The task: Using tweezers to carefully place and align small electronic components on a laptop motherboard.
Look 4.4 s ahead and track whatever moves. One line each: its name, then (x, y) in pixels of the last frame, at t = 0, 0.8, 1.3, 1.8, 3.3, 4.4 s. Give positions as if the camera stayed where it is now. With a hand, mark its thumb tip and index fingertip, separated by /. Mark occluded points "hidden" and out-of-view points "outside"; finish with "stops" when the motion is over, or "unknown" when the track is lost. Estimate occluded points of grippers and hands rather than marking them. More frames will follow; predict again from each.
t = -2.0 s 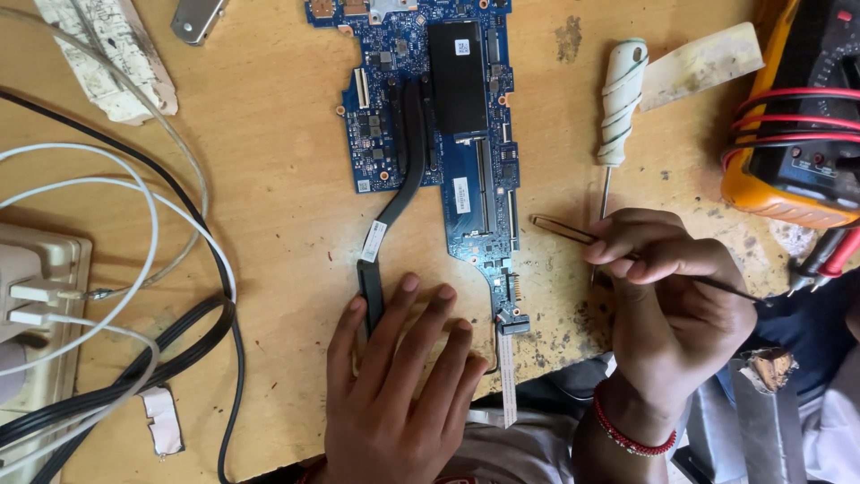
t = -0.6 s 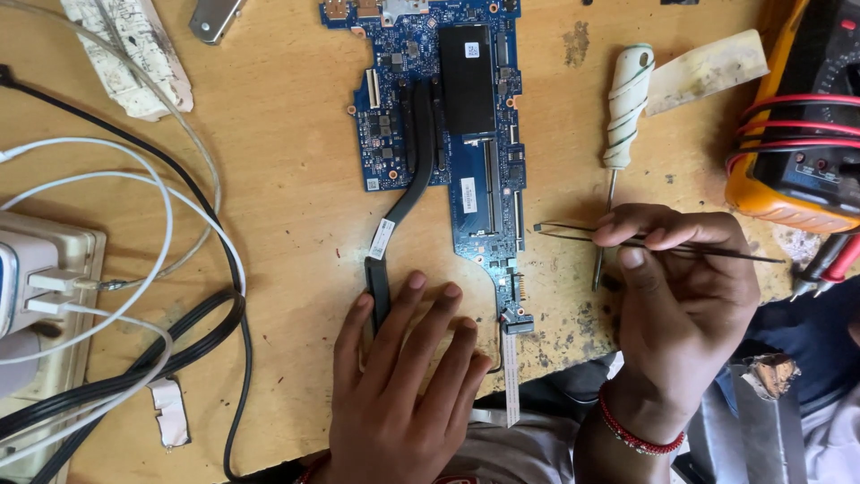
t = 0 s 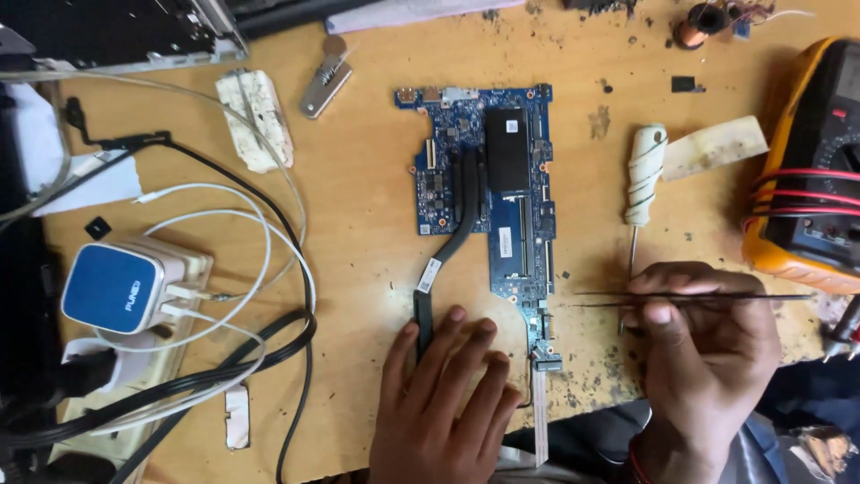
black tweezers: (692, 298) (674, 313) (674, 317) (670, 315) (671, 318) (751, 300)
tiny black chip: (564, 274) (564, 274) (564, 274) (564, 274) (567, 276) (673, 307)
right hand: (653, 300)/(679, 291) (638, 308)/(654, 301) (633, 308)/(649, 306) (635, 310)/(644, 306) (636, 311)/(647, 307) (754, 313)/(765, 295)

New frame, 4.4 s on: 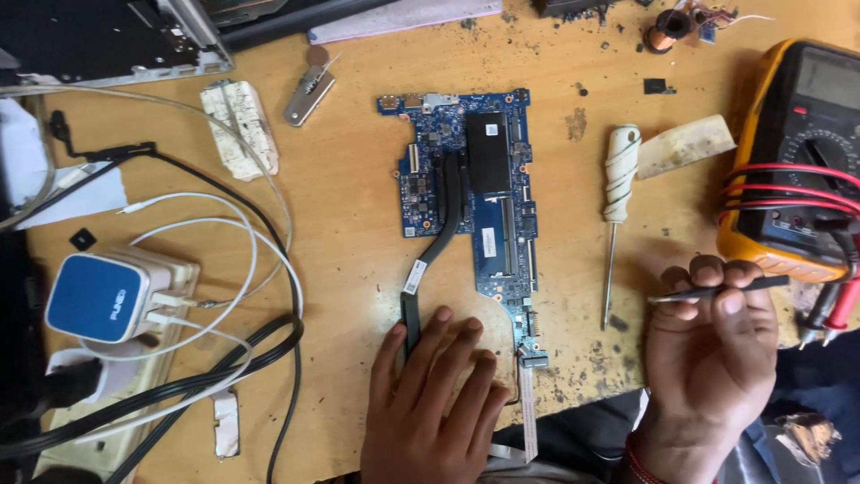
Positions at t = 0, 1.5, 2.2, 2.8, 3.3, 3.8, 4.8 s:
black tweezers: (720, 288) (652, 326) (630, 315) (617, 314) (677, 292) (682, 310) (617, 331)
tiny black chip: (650, 298) (537, 315) hidden hidden hidden hidden hidden
right hand: (723, 301)/(733, 283) (620, 329)/(632, 321) (578, 324)/(596, 304) (573, 323)/(580, 302) (654, 304)/(666, 291) (654, 316)/(676, 303) (567, 329)/(583, 325)

